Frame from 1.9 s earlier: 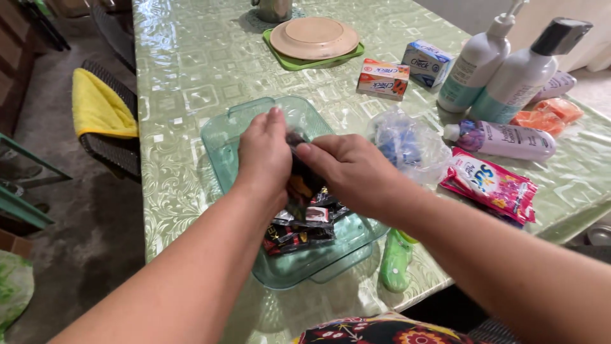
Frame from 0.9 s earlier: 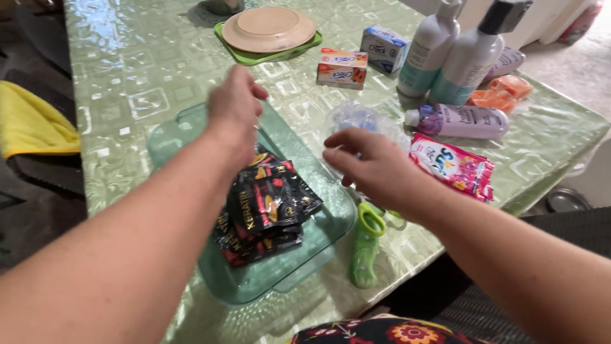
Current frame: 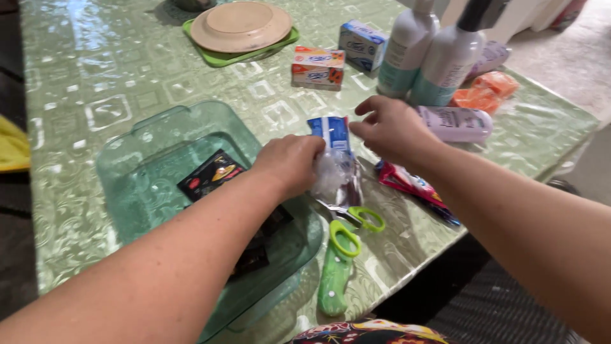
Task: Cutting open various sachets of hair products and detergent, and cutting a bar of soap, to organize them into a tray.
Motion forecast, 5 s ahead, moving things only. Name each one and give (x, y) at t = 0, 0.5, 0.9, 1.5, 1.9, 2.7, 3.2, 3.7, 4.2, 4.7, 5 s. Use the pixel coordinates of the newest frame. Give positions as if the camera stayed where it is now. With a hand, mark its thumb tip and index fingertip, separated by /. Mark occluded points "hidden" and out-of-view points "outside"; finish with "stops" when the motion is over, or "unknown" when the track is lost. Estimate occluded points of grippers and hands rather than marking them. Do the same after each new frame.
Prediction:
clear plastic bag: (332, 174) (319, 167) (310, 143) (303, 140) stops
blue Safeguard soap pack: (330, 136) (341, 131) (379, 101) (224, 175) (164, 220) (185, 217) (202, 248) (186, 242) (181, 263) (203, 262) (204, 262)
blue Safeguard soap pack: hidden hidden hidden hidden (171, 114) (196, 145) (210, 160) (223, 176) (238, 193) (268, 197) (266, 195)
green-handled scissors: (342, 216) (342, 216) (342, 216) (342, 216) (347, 208) (350, 215) (339, 200) (289, 246) (271, 244) (275, 247) (277, 256)
left hand: (310, 161)/(314, 158) (292, 156)/(298, 156) (304, 109)/(281, 97) (217, 125)/(230, 128) (160, 153)/(167, 140) (179, 168)/(190, 155) (212, 205)/(223, 209) (178, 194)/(203, 196) (192, 231)/(217, 212) (217, 239)/(237, 220) (216, 243)/(244, 221)
right hand: (351, 129)/(361, 115) (342, 143)/(355, 147) (379, 120)/(376, 101) (276, 198)/(275, 154) (362, 225)/(357, 202) (351, 214)/(356, 215) (358, 217)/(341, 211) (297, 252)/(296, 271) (304, 254)/(276, 269) (311, 254)/(280, 272) (299, 277)/(277, 281)

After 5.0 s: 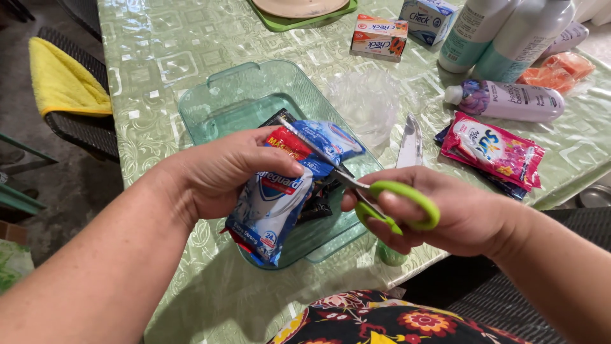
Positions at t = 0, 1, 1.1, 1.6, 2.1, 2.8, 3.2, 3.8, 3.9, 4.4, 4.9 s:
blue Safeguard soap pack: (272, 196) (216, 176) stops
blue Safeguard soap pack: (332, 141) (348, 183) stops
green-handled scissors: (355, 185) (411, 139) (444, 135) (537, 127) (510, 104) (305, 88) (358, 133) (360, 142) (358, 145) (352, 143) (358, 135)
pink Surf detergent sachets: (494, 150) (494, 150) (494, 150) (486, 149) (462, 92) (234, 152) (232, 153) (259, 160) (258, 160) (273, 165) (276, 163)
left hand: (301, 168)/(318, 158) (295, 119)/(272, 83) (353, 113)/(344, 74) (461, 163)/(482, 118) (476, 54)/(458, 67) (233, 111)/(245, 65) (228, 139)/(246, 72) (257, 151)/(285, 77) (256, 151)/(285, 77) (272, 151)/(285, 57) (280, 137)/(285, 92)
right hand: (386, 197)/(347, 213) (405, 161)/(394, 152) (433, 148)/(425, 147) (532, 135)/(516, 134) (499, 116)/(492, 102) (290, 102)/(289, 97) (378, 127)/(354, 157) (390, 151)/(356, 171) (385, 163)/(356, 174) (380, 163)/(354, 173) (371, 160)/(348, 164)

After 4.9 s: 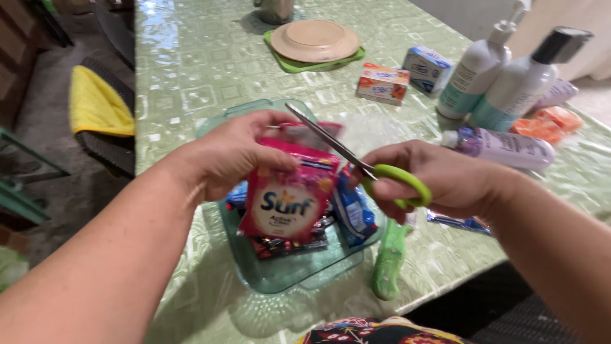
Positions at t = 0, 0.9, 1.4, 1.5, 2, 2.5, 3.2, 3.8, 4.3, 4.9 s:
green-handled scissors: (365, 169) (535, 182) (529, 182) (531, 182) (426, 138) (309, 101) (325, 86) (315, 118) (378, 122) (586, 145)
pink Surf detergent sachets: (289, 189) (284, 220) stops
dark blue Clear Men sachets: (458, 223) (470, 206) (465, 205) (465, 205) (373, 121) (266, 126) (267, 118) (266, 171) (265, 156) (265, 156)
lilac bottle with white cap: (501, 148) (501, 148) (501, 148) (501, 148) (501, 148) (501, 148) (501, 148) (501, 148) (501, 148) (517, 148)
left hand: (296, 167)/(302, 127) (453, 233)/(474, 176) (447, 225)/(463, 179) (446, 223)/(458, 182) (365, 131)/(367, 120) (258, 139)/(265, 128) (234, 132)/(250, 118) (247, 157)/(213, 130) (354, 178)/(337, 139) (495, 178)/(497, 127)
right hand: (375, 192)/(355, 194) (524, 197)/(510, 195) (516, 193)/(501, 190) (518, 193)/(504, 190) (413, 149)/(403, 146) (295, 131)/(297, 111) (307, 110)/(311, 93) (303, 135)/(300, 135) (367, 140)/(362, 134) (572, 144)/(561, 151)

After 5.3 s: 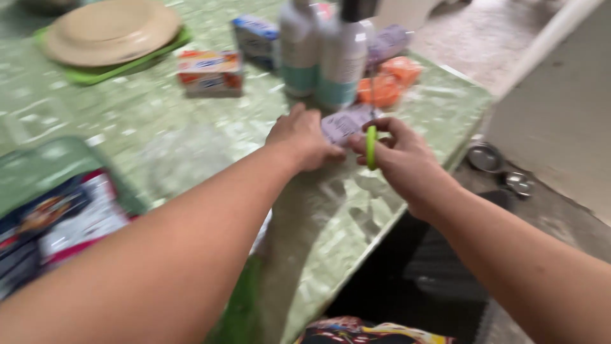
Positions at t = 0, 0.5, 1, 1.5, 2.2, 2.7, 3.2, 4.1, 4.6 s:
green-handled scissors: (372, 124) (142, 177) (103, 230) (204, 198) (380, 102) outside outside (333, 71) (251, 14)
lilac bottle with white cap: (339, 127) (21, 198) (56, 226) (43, 236) stops
white and teal pump bottle: (299, 53) (299, 53) (299, 53) (299, 53) (299, 53) (299, 53) (307, 59) (307, 178) (317, 208)
white and teal bottle with black cap: (341, 62) (341, 62) (341, 62) (341, 62) (341, 62) (341, 62) (354, 63) (379, 170) (407, 212)
left hand: (344, 158)/(315, 124) (57, 236)/outside (85, 253)/(43, 212) (184, 183)/(153, 142) (339, 143)/(309, 113) (322, 44)/outside (323, 11)/outside (298, 99)/(275, 106) (286, 152)/(250, 110)
right hand: (355, 139)/(365, 130) (115, 210)/(162, 174) (78, 267)/(125, 242) (182, 228)/(215, 210) (377, 126)/(370, 117) (382, 24)/outside (357, 13)/outside (348, 117)/(334, 75) (247, 100)/(248, 24)

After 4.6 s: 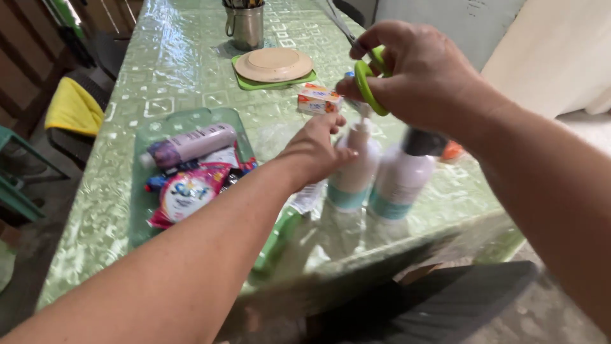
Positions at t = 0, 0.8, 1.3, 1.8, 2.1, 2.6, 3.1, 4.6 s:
green-handled scissors: (361, 53) (241, 109) (303, 76) (468, 85) (498, 98) (498, 98) (585, 101) (350, 58)
lilac bottle with white cap: (191, 146) (205, 140) (289, 120) (386, 144) (384, 147) (300, 83) stops
orange soap bars in plastic wrap: (452, 150) (452, 150) (452, 150) (452, 150) (452, 150) (452, 150) (452, 150) (397, 112)
pink soap in clear wrap: (420, 87) (420, 87) (420, 87) (420, 87) (420, 87) (420, 87) (420, 87) (360, 64)
left hand: (352, 153)/(341, 119) (190, 160)/(184, 126) (275, 116)/(299, 65) (382, 141)/(419, 110) (383, 145)/(421, 117) (398, 131)/(425, 106) (486, 97)/(487, 75) (396, 129)/(382, 101)
right hand: (340, 94)/(358, 59) (226, 134)/(241, 118) (284, 112)/(297, 70) (436, 87)/(451, 82) (464, 112)/(480, 108) (468, 112)/(476, 107) (570, 103)/(549, 106) (352, 78)/(352, 60)

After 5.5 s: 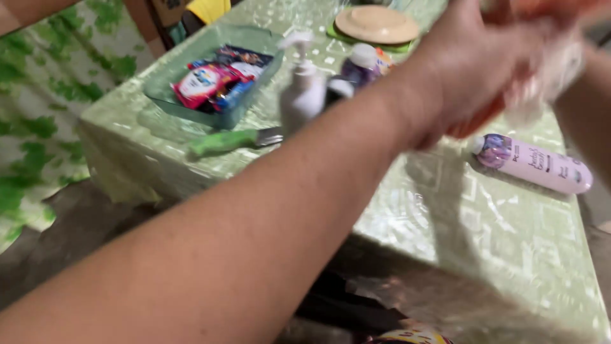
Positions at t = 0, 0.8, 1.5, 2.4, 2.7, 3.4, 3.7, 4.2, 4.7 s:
green-handled scissors: hidden outside (293, 5) (295, 30) outside (243, 35) (239, 35) (251, 61) (310, 41)
orange soap bars in plastic wrap: (520, 67) outside (227, 14) (253, 2) outside outside outside (226, 2) (256, 26)
pink soap in clear wrap: hidden outside (254, 29) (245, 34) (205, 7) stops
left hand: (562, 24)/(539, 25) outside outside outside outside outside outside outside/(263, 3) outside/(286, 15)
right hand: (511, 91)/(508, 90) outside (266, 17)/(297, 22) (271, 26)/(306, 34) outside/(287, 18) (221, 27)/(248, 66) (212, 30)/(245, 63) (219, 55)/(259, 83) (275, 44)/(317, 61)

